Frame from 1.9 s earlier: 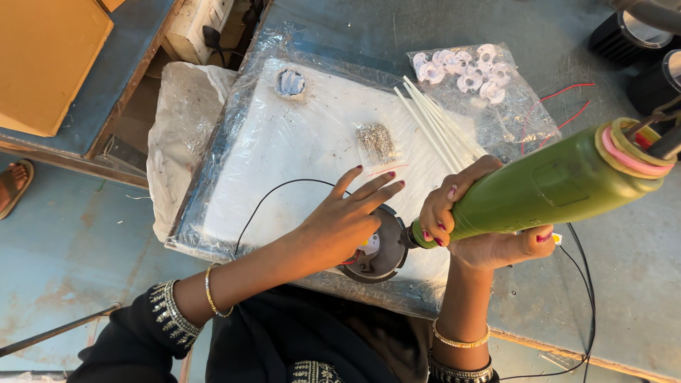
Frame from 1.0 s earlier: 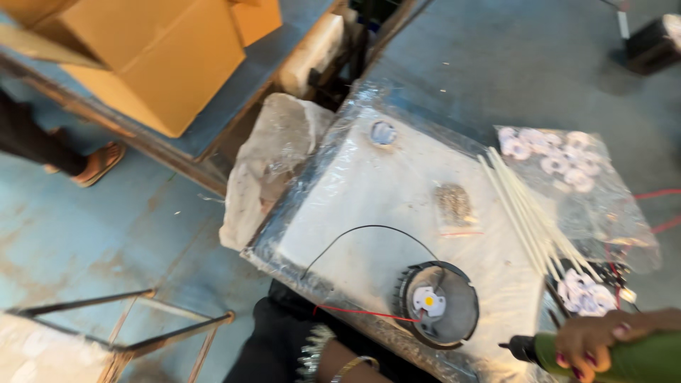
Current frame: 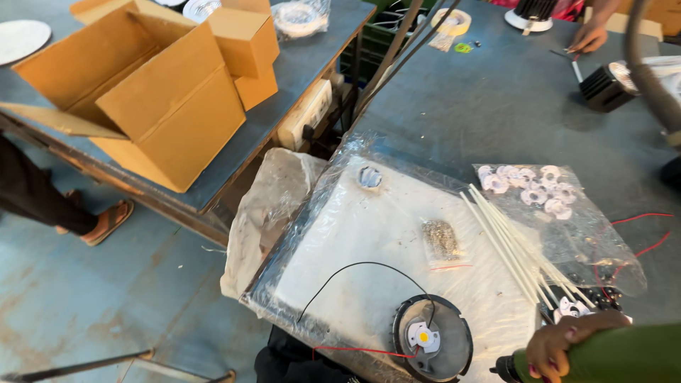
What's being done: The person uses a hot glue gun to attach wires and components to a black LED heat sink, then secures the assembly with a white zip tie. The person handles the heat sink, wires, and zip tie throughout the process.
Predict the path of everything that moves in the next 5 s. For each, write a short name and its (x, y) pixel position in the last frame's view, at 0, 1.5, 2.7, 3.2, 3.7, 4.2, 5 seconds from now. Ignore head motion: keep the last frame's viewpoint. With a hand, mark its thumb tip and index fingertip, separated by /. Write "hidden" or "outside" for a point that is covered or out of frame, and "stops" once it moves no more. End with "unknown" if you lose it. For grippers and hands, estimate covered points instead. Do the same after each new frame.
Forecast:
green electric screwdriver: (606, 360) (573, 304) (598, 325) (603, 313) (630, 297) outside (663, 361)
left hand: (368, 380)/(377, 372) (413, 121)/(422, 107) (421, 111)/(425, 108) (445, 116)/(441, 108) (436, 306)/(437, 292) (426, 353)/(423, 335) (433, 352)/(430, 336)
right hand: (667, 350)/(586, 334) (594, 337)/(523, 292) (622, 362)/(538, 310) (624, 346)/(540, 300) (659, 333)/(559, 286) outside/(665, 348) outside/(610, 351)

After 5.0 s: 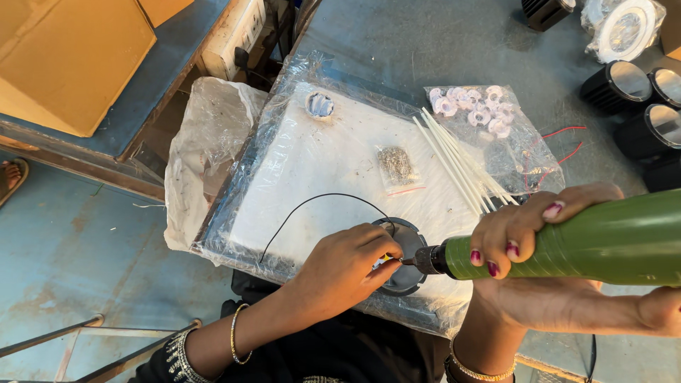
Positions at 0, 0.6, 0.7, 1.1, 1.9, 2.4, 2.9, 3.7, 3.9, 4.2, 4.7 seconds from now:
green electric screwdriver: (585, 243) (572, 234) (572, 232) (554, 239) (500, 236) (490, 239) (482, 251) (481, 220) (520, 211) (519, 218) (521, 225)
left hand: (395, 268)/(392, 256) (396, 269)/(395, 260) (397, 268)/(396, 260) (384, 269)/(385, 262) (368, 268)/(377, 246) (364, 273)/(359, 270) (374, 276)/(363, 270) (371, 267)/(380, 249) (358, 255)/(365, 244) (355, 282)/(365, 219) (377, 307)/(386, 220)
right hand: outside/(544, 242) (663, 319)/(525, 236) (664, 318)/(524, 234) (588, 300)/(483, 231) (505, 270)/(445, 223) (502, 280)/(433, 228) (491, 295)/(428, 235) (493, 260)/(434, 216) (524, 256)/(458, 211) (522, 250)/(464, 215) (524, 257)/(468, 218)

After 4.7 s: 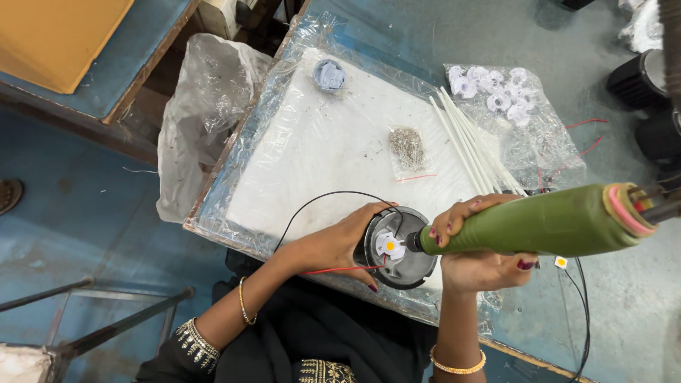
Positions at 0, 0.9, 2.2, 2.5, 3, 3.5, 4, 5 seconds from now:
green electric screwdriver: (537, 223) (526, 251) (515, 245) (501, 244) (510, 242) (620, 122) outside outside
black LED heat sink: (398, 248) (402, 258) (408, 254) (410, 252) (412, 252) (401, 253) (390, 245) (387, 234)
red lead wire: (340, 269) (340, 269) (340, 269) (340, 269) (340, 269) (340, 269) (340, 269) (473, 177)
left hand: (376, 293)/(391, 205) (378, 295)/(395, 214) (385, 292)/(402, 211) (386, 292)/(403, 212) (391, 294)/(404, 213) (371, 288)/(396, 214) (362, 266)/(379, 196) (381, 224)/(387, 193)
right hand: (538, 258)/(480, 211) (470, 234)/(502, 229) (468, 228)/(485, 226) (465, 220)/(480, 226) (466, 222)/(483, 221) (607, 110)/(601, 102) (424, 239)/(415, 230) (439, 213)/(446, 193)

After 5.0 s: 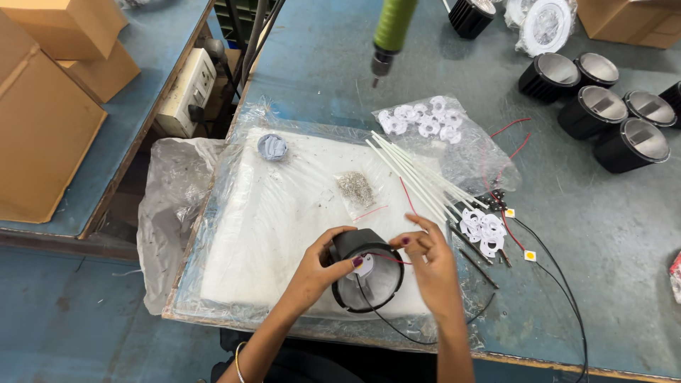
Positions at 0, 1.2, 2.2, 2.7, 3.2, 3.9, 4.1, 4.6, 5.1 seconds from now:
black LED heat sink: (364, 271) (357, 259) (365, 268) (371, 268) (370, 294) (426, 300) (416, 297) (383, 277) (380, 274)
red lead wire: (406, 202) (385, 269) (380, 266) (395, 254) (333, 219) (410, 194) stops
black lead wire: (415, 340) (415, 340) (415, 340) (415, 340) (415, 340) (415, 340) (415, 340) (521, 323) (462, 313)
left hand: (355, 264)/(355, 233) (334, 230)/(343, 227) (354, 248)/(351, 232) (356, 257)/(358, 230) (317, 201)/(322, 185) (386, 275)/(368, 231) (396, 285)/(395, 253) (360, 263)/(362, 236) (356, 261)/(361, 245)
right hand: (403, 239)/(407, 219) (407, 300)/(404, 296) (384, 289)/(387, 286) (418, 276)/(420, 252) (403, 295)/(398, 260) (459, 310)/(449, 285) (462, 315)/(461, 287) (480, 309)/(455, 313) (448, 315)/(426, 318)

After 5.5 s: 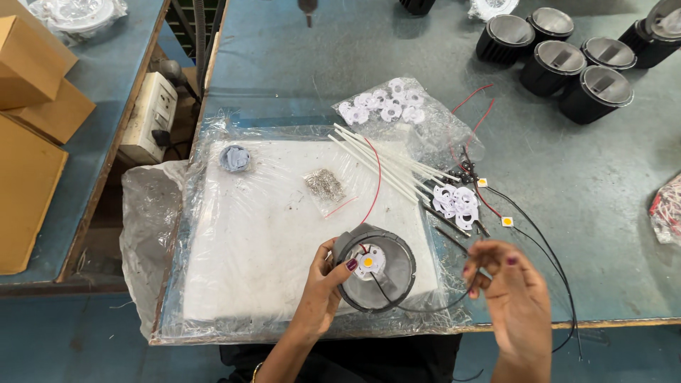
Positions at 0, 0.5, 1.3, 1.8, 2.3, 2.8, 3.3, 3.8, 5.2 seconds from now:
black LED heat sink: (373, 269) (363, 262) (367, 266) (368, 274) (378, 292) (369, 293) (367, 292) (367, 301) (364, 316)
red lead wire: (379, 181) (379, 181) (379, 181) (379, 181) (379, 181) (401, 233) (419, 209) (432, 236) (408, 220)
black lead wire: (436, 309) (414, 316) (380, 299) (387, 306) (409, 326) (392, 231) (404, 228) (389, 243) (366, 261)
left hand: (349, 263)/(348, 239) (338, 258)/(345, 235) (358, 276)/(339, 229) (364, 293)/(324, 223) (369, 309)/(341, 232) (337, 276)/(357, 247) (351, 285)/(356, 242) (356, 310)/(356, 255) (361, 336)/(355, 264)
right hand: (506, 260)/(485, 251) (442, 304)/(441, 296) (388, 289)/(393, 284) (378, 303)/(385, 281) (352, 248)/(347, 249) (426, 176)/(407, 180) (380, 250)/(372, 247) (370, 249)/(368, 253) (381, 261)/(373, 254)

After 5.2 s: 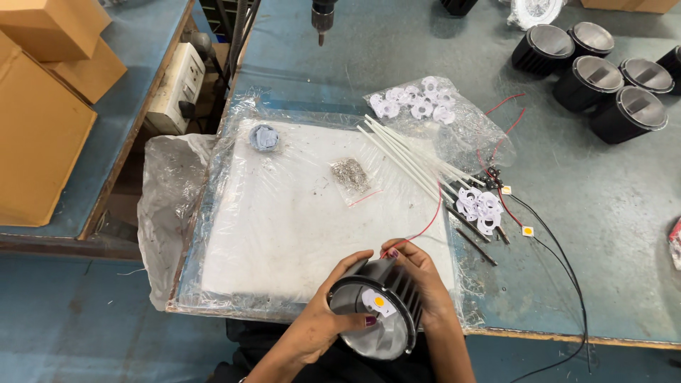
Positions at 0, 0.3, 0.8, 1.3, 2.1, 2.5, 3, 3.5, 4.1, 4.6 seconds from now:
black LED heat sink: (375, 309) (375, 305) (378, 302) (379, 303) (380, 305) (383, 306) (380, 318) (356, 265) (344, 256) (344, 256)
red lead wire: (434, 218) (449, 226) (435, 214) (438, 215) (440, 215) (450, 222) (452, 222) (396, 235) (354, 305) (362, 226)
black lead wire: (389, 253) (442, 259) (452, 238) (454, 240) (460, 241) (480, 256) (484, 257) (431, 248) (360, 236) (374, 188)
left hand: (373, 326)/(371, 256) (370, 327)/(371, 255) (370, 321)/(375, 254) (371, 305)/(374, 255) (365, 299)/(372, 260) (375, 289)/(375, 262) (380, 301)/(380, 268) (352, 264)/(347, 236) (346, 271)/(354, 261) (368, 206)/(386, 206)
right hand: (395, 257)/(387, 249) (397, 257)/(388, 252) (403, 248)/(390, 254) (407, 250)/(391, 254) (389, 272)/(396, 256) (413, 259)/(404, 258) (421, 254)/(405, 255) (414, 223)/(399, 224) (358, 258)/(350, 248) (428, 196)/(432, 188)

